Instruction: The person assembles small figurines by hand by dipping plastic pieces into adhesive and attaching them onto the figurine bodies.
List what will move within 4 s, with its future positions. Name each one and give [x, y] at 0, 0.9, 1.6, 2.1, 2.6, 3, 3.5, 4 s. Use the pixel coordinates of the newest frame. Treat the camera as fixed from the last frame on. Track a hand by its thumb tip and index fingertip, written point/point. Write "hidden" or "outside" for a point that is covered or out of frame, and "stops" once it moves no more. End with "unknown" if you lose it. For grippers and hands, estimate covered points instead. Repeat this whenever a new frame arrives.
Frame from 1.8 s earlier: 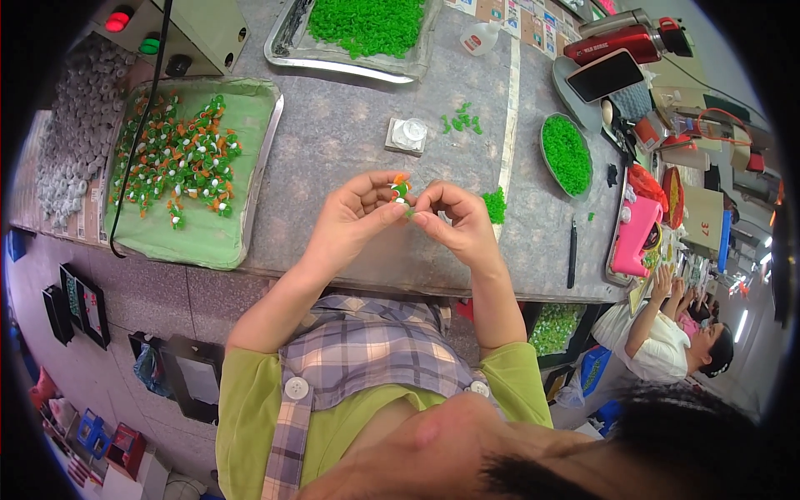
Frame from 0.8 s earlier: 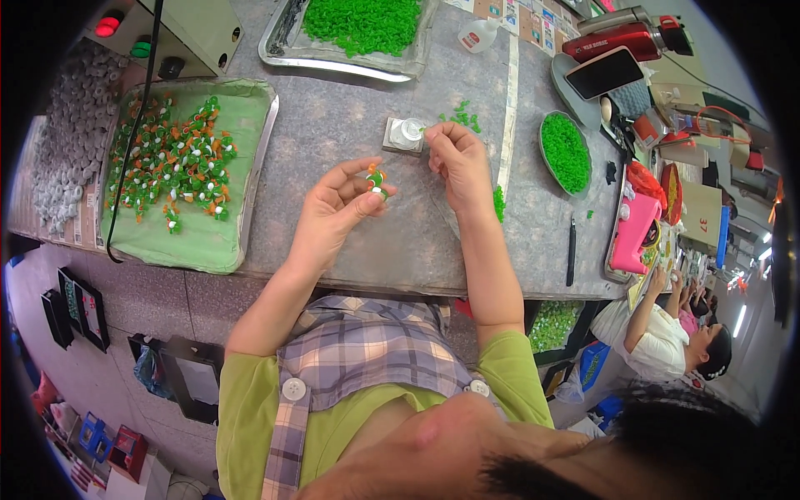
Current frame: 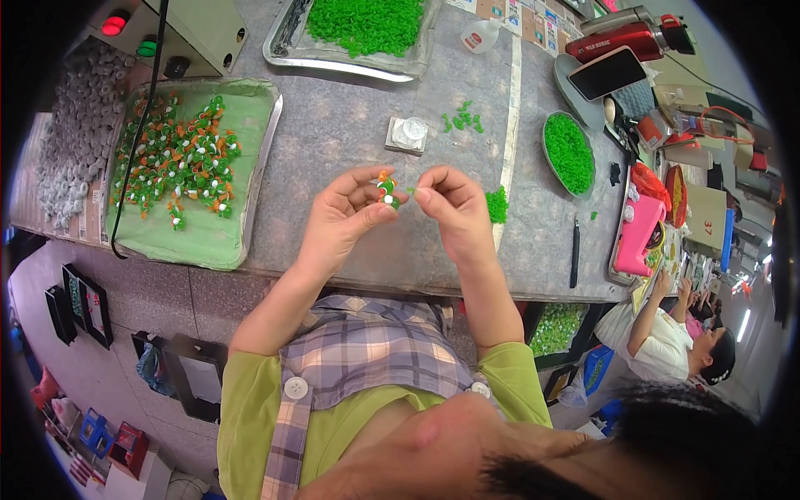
green, white and orange duck figurine: [386, 189] [398, 193] [402, 195] [406, 200] [407, 204] [409, 216] [413, 213] [416, 213]
small green plastic piece: [411, 191] hidden [409, 206] [414, 212] hidden hidden hidden hidden
left hand: [391, 206]/[389, 167] [399, 210]/[398, 176] [405, 213]/[400, 181] [406, 219]/[405, 187] [406, 222]/[408, 192] [398, 212]/[409, 198] [403, 218]/[412, 198] [407, 223]/[416, 198]

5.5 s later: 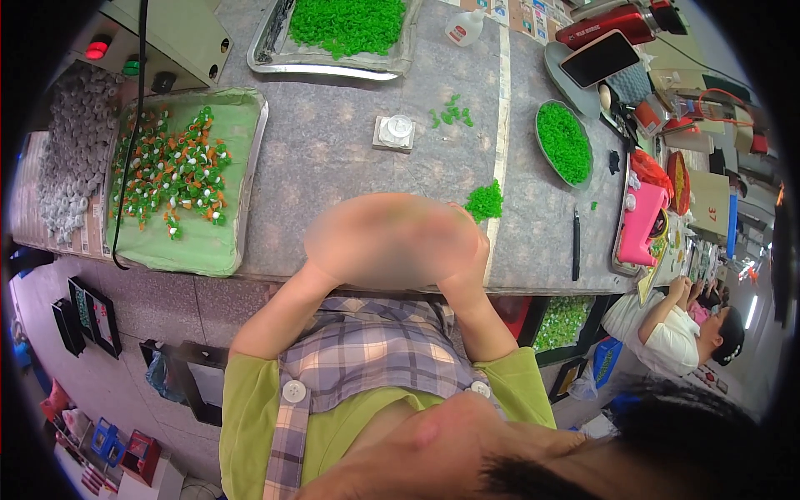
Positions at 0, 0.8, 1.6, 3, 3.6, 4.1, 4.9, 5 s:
green, white and orange duck figurine: hidden [413, 212] [389, 197] [385, 193] [359, 187] [363, 185] [382, 194] [383, 194]
small green plastic piece: hidden hidden hidden [394, 213] [401, 119] [412, 118] [389, 198] [390, 198]
left hand: [400, 224]/[413, 199] [403, 232]/[417, 197] [378, 204]/[387, 183] [383, 217]/[384, 208] [361, 196]/[356, 168] [364, 197]/[363, 169] [388, 213]/[382, 176] [388, 214]/[383, 177]
right hand: [410, 229]/[419, 223] [421, 219]/[422, 217] [484, 132]/[485, 130] [398, 216]/[400, 212] [414, 120]/[419, 115] [423, 124]/[429, 121] [394, 202]/[399, 197] [395, 202]/[401, 198]

